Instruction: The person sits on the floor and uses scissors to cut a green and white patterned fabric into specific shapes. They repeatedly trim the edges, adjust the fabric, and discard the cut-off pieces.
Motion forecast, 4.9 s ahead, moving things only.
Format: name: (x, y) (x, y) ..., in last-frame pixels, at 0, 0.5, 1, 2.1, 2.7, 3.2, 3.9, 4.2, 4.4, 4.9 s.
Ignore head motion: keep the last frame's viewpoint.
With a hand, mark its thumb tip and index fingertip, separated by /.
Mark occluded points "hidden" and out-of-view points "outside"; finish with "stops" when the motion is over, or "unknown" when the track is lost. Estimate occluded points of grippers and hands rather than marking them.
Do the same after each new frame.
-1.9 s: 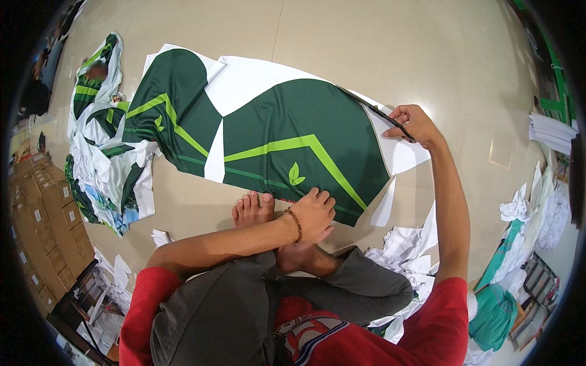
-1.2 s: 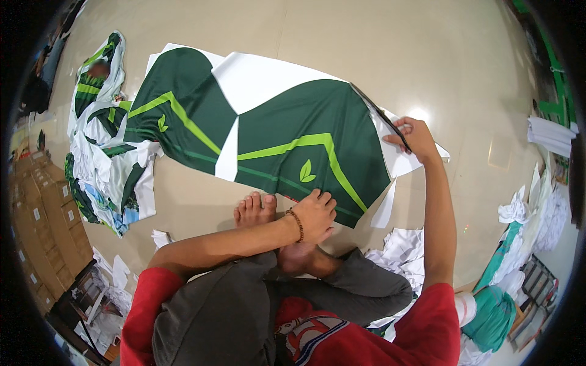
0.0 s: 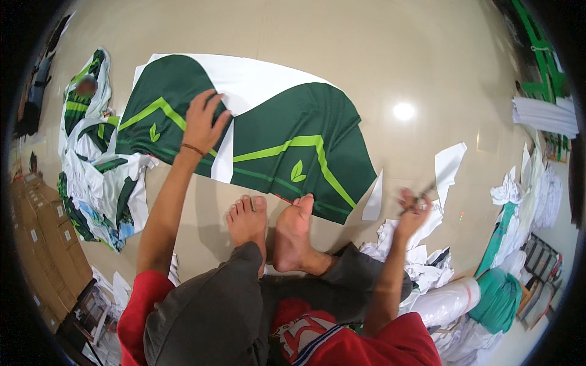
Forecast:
black scissors: (418, 198) (416, 143) (408, 180) (348, 208) (351, 210) (362, 203) (360, 197) (359, 186) stops
green and white fabric sheet: (179, 112) (204, 119) (289, 130) hidden (257, 129) (256, 128) (255, 128) (255, 128) (254, 126) hidden
green sleeve panel with leaf print: (307, 148) (357, 134) (424, 140) (399, 123) stops
left hand: (227, 113)/(222, 95) (253, 129)/(242, 102) (250, 151)/(238, 111) unknown
right hand: (409, 195)/(415, 193) (412, 155)/(424, 144) (394, 193)/(406, 190) (338, 222)/(344, 221) (340, 226)/(346, 223) (357, 219)/(362, 213) (354, 213)/(361, 207) (355, 205)/(359, 201) (357, 208)/(361, 204) (352, 207)/(357, 202)

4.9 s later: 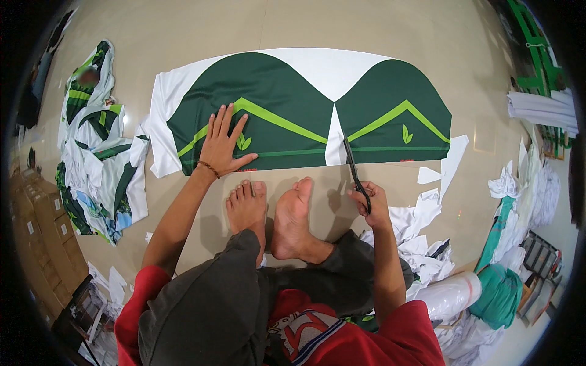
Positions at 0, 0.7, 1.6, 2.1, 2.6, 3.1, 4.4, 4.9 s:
black scissors: (355, 177) (353, 167) (351, 158) (349, 151) (348, 146) (375, 149) (336, 208) (336, 198)
green and white fabric sheet: hidden hidden hidden hidden (251, 110) (255, 118) (252, 158) (252, 157)
green sleeve panel with leaf print: (395, 112) (395, 112) (395, 112) (395, 112) (395, 112) (399, 117) (404, 141) (404, 141)
right hand: (350, 193)/(356, 188) (347, 184)/(353, 181) (345, 174)/(351, 170) (343, 165)/(350, 163) (341, 161)/(348, 159) (368, 166)/(387, 156) (328, 223)/(329, 224) (326, 204)/(328, 206)

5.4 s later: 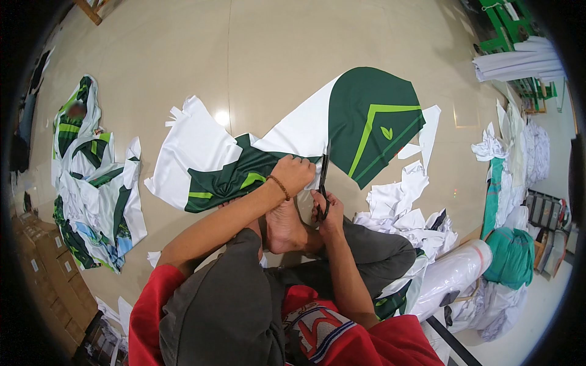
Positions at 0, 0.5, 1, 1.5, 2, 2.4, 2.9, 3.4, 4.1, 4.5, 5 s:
black scissors: (323, 183) (326, 175) (328, 169) (328, 158) (327, 149) (326, 138) (325, 124) (324, 111) (324, 98) (327, 91) (357, 132)
left hand: (304, 175)/(304, 172) (303, 176)/(303, 172) (305, 176)/(303, 172) (306, 175)/(304, 173) (304, 176)/(302, 174) (302, 178)/(301, 177) (302, 179)/(301, 178) (303, 176)/(302, 177) (303, 177)/(301, 178) (304, 179)/(301, 179) (296, 171)/(291, 164)
right hand: (314, 192)/(315, 193) (318, 187)/(320, 191) (320, 181)/(324, 184) (320, 168)/(325, 172) (318, 157)/(324, 161) (315, 145)/(323, 149) (314, 129)/(320, 135) (313, 111)/(319, 121) (314, 95)/(319, 105) (314, 87)/(317, 97) (341, 142)/(357, 143)

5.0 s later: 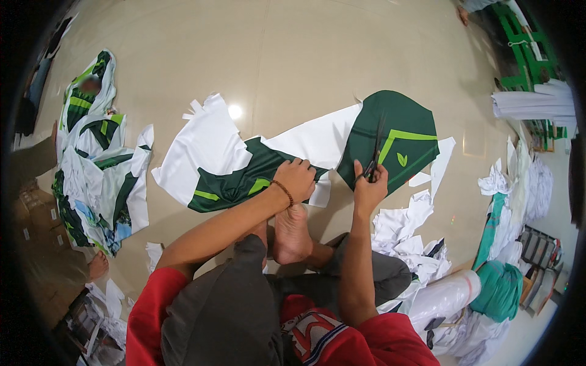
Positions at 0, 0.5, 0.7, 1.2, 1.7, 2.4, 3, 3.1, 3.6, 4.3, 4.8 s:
black scissors: (376, 156) (388, 188) (360, 218) (381, 206) (382, 186) (386, 219) (376, 234) stops
green and white fabric sheet: (247, 164) (247, 162) (247, 162) (247, 162) (247, 162) (248, 160) (250, 158) (241, 161) (284, 173) (333, 115) (332, 103)
green sleeve panel with leaf print: (388, 140) (369, 177) (317, 217) (103, 325) (170, 351) (146, 350) stops
left hand: (311, 184)/(307, 177) (332, 194)/(340, 166) (331, 195)/(341, 172) (115, 280)/(105, 261) (158, 359)/(151, 353) (262, 202)/(261, 190) (290, 203)/(291, 189) (291, 204)/(292, 186) (255, 166)/(252, 147) (170, 81)/(170, 71) (164, 125)/(169, 106)
right hand: (360, 163)/(373, 165) (362, 201)/(371, 187) (337, 227)/(347, 205) (378, 213)/(381, 206) (376, 211)/(377, 206) (370, 224)/(380, 213) (314, 190)/(317, 193) (313, 191)/(312, 195) (374, 300)/(367, 289) (507, 176)/(505, 146) (443, 184)/(438, 173)

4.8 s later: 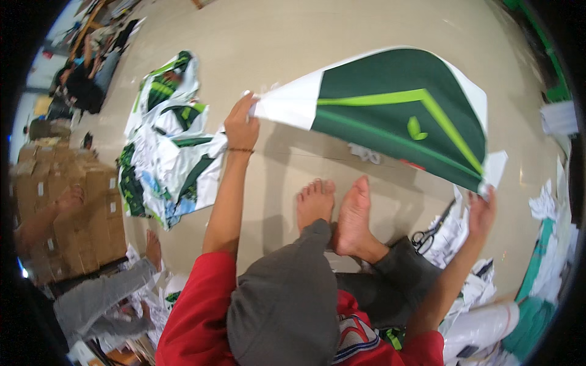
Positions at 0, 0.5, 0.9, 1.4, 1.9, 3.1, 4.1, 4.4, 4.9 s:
black scissors: (431, 231) (431, 231) (431, 231) (431, 231) (431, 231) (431, 231) (438, 225) (419, 219) (422, 220)
green and white fabric sheet: (394, 110) (372, 141) (370, 126) (372, 122) (380, 124) (364, 100) (361, 118) stops
small crumpled white scrap: (364, 154) (364, 154) (364, 154) (352, 161) hidden hidden hidden hidden hidden
left hand: (248, 114)/(255, 98) (329, 164)/(329, 149) (325, 147)/(321, 143) (335, 181)/(347, 168) (329, 154)/(327, 141) (268, 113)/(268, 109) (291, 144)/(273, 124) (287, 147)/(264, 125) (311, 151)/(293, 127)
right hand: (492, 191)/(487, 180) (422, 207)/(429, 203) (430, 175)/(431, 177) (435, 169)/(435, 172) (447, 174)/(442, 170) (463, 174)/(464, 166) (432, 229)/(432, 225) (409, 231)/(413, 225) (416, 232)/(415, 231)

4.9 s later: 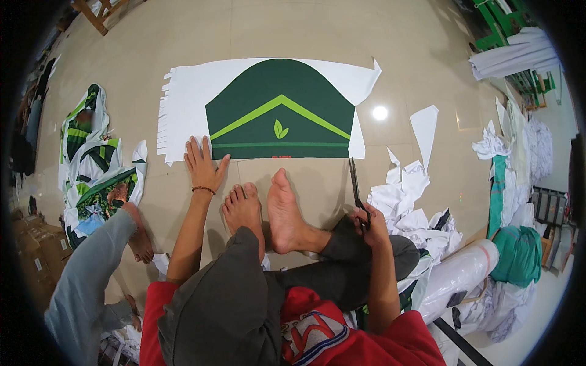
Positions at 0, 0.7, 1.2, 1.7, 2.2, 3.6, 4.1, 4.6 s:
black scissors: (357, 198) (357, 183) (354, 184) (345, 177) (347, 171) (354, 141) (336, 201) (352, 190)
green and white fabric sheet: (271, 110) (271, 110) (271, 110) (272, 109) hidden (274, 109) (250, 131) (251, 129)
right hand: (356, 209)/(355, 207) (355, 197)/(356, 197) (350, 199)/(351, 198) (336, 187)/(338, 188) (338, 178)/(342, 182) (345, 150)/(350, 154) (333, 212)/(337, 210) (356, 207)/(357, 203)

